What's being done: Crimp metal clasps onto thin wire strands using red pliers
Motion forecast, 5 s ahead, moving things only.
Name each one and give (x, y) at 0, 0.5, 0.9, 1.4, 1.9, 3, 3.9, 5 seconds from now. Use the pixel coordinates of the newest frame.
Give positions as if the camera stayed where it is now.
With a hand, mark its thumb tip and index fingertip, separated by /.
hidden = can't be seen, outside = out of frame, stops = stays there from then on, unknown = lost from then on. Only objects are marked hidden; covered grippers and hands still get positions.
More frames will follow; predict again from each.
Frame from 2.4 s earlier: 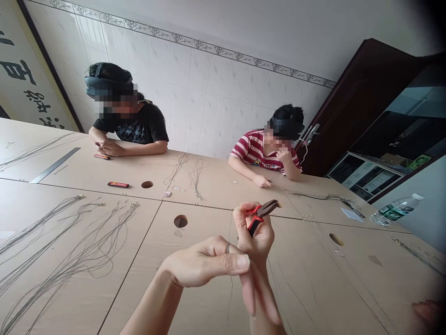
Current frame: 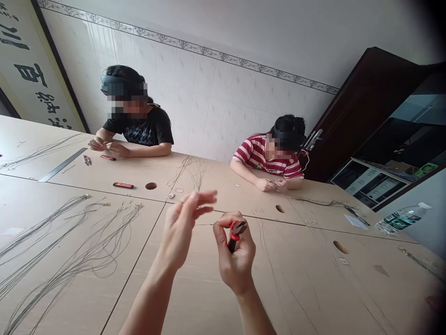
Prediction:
red and black pliers: (236, 234) (247, 228) (247, 227) (251, 226) (251, 225) (224, 216) (223, 216) (229, 217)
thin wire strand with clasp: (208, 224) (224, 219) (224, 217) (227, 216) (228, 215) (208, 207) (213, 208) (223, 213)
left hand: (198, 191)/(214, 197) (218, 211)/(225, 225) (220, 214)/(224, 226) (223, 212)/(226, 225) (224, 211)/(226, 225) (204, 200)/(205, 211) (214, 207)/(214, 218) (222, 217)/(213, 230)
right hand: (220, 226)/(219, 229) (230, 220)/(229, 225) (229, 219)/(229, 223) (233, 219)/(233, 221) (232, 218)/(233, 221) (223, 228)/(219, 213) (222, 222)/(220, 218) (225, 221)/(227, 228)

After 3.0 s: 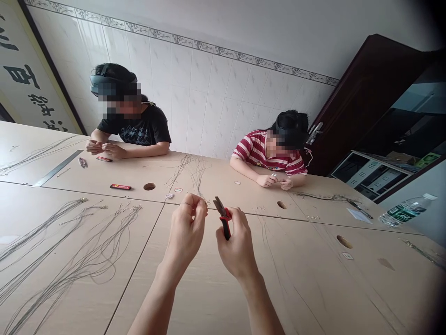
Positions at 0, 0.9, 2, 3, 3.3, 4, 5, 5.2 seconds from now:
red and black pliers: (224, 217) (223, 216) (229, 218) (228, 217) (226, 218) (226, 218) (237, 218) (237, 218)
thin wire strand with clasp: (207, 208) (212, 209) (223, 214) (219, 215) (217, 214) (216, 216) (220, 220) (220, 221)
left hand: (202, 201)/(204, 213) (213, 208)/(214, 219) (222, 218)/(212, 232) (220, 214)/(221, 225) (217, 215)/(218, 228) stops
right hand: (224, 229)/(219, 214) (222, 223)/(220, 219) (225, 222)/(228, 230) (225, 224)/(221, 224) (223, 225)/(221, 227) (221, 224)/(220, 226) (223, 219)/(224, 226) (223, 218)/(225, 227)

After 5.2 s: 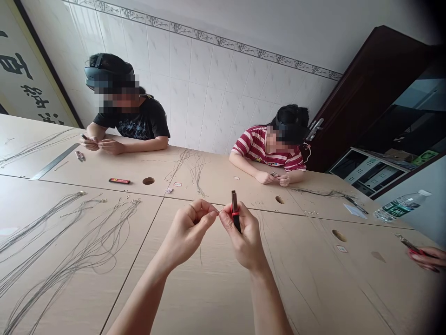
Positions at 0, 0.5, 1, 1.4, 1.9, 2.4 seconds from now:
red and black pliers: (236, 211) (230, 212) stops
left hand: (217, 209)/(214, 220) (217, 207)/(213, 217) (213, 208)/(213, 198) (217, 211)/(218, 206) (216, 210)/(217, 217) (215, 211)/(215, 217)

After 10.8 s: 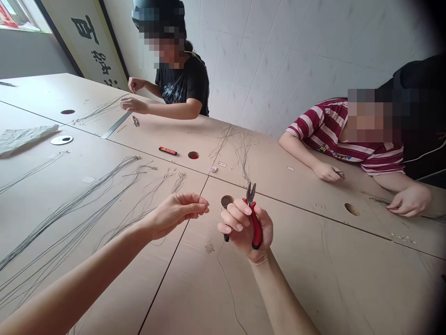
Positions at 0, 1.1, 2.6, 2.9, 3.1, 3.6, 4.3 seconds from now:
red and black pliers: (251, 214) (254, 228) (289, 273) (267, 265) (266, 279) (352, 297) (415, 315)
left hand: (207, 207)/(205, 208) (220, 221)/(220, 215) unknown
right hand: (255, 206)/(251, 217) (264, 231)/(256, 239) (276, 261)/(276, 267) (262, 270)/(268, 278) (265, 288)/(265, 287) (328, 290)/(313, 246) (386, 285)/(376, 310)

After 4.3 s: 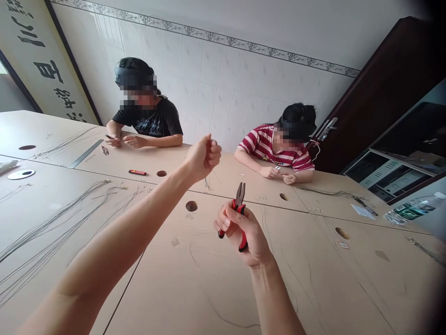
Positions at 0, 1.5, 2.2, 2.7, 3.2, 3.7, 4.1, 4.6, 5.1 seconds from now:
red and black pliers: (238, 214) (259, 217) (251, 216) (249, 216) (249, 216) (246, 216) (253, 222) (258, 218) (255, 216)
thin wire strand with clasp: (205, 293) (239, 216) (234, 213) (232, 214) (232, 214) (231, 208) (233, 207) (233, 210) (237, 216)
left hand: (212, 135)/(214, 146) (243, 210)/(240, 217) (230, 206)/(226, 214) (228, 205)/(223, 215) (230, 202)/(225, 212) (224, 200)/(226, 206) (221, 199)/(223, 205) (226, 203)/(227, 211) (231, 205)/(231, 216)
right hand: (228, 205)/(229, 219) (255, 204)/(256, 212) (246, 203)/(246, 211) (245, 203)/(245, 212) (244, 204)/(243, 209) (237, 208)/(237, 218) (240, 216)/(239, 226) (244, 209)/(240, 207) (240, 209)/(239, 221)

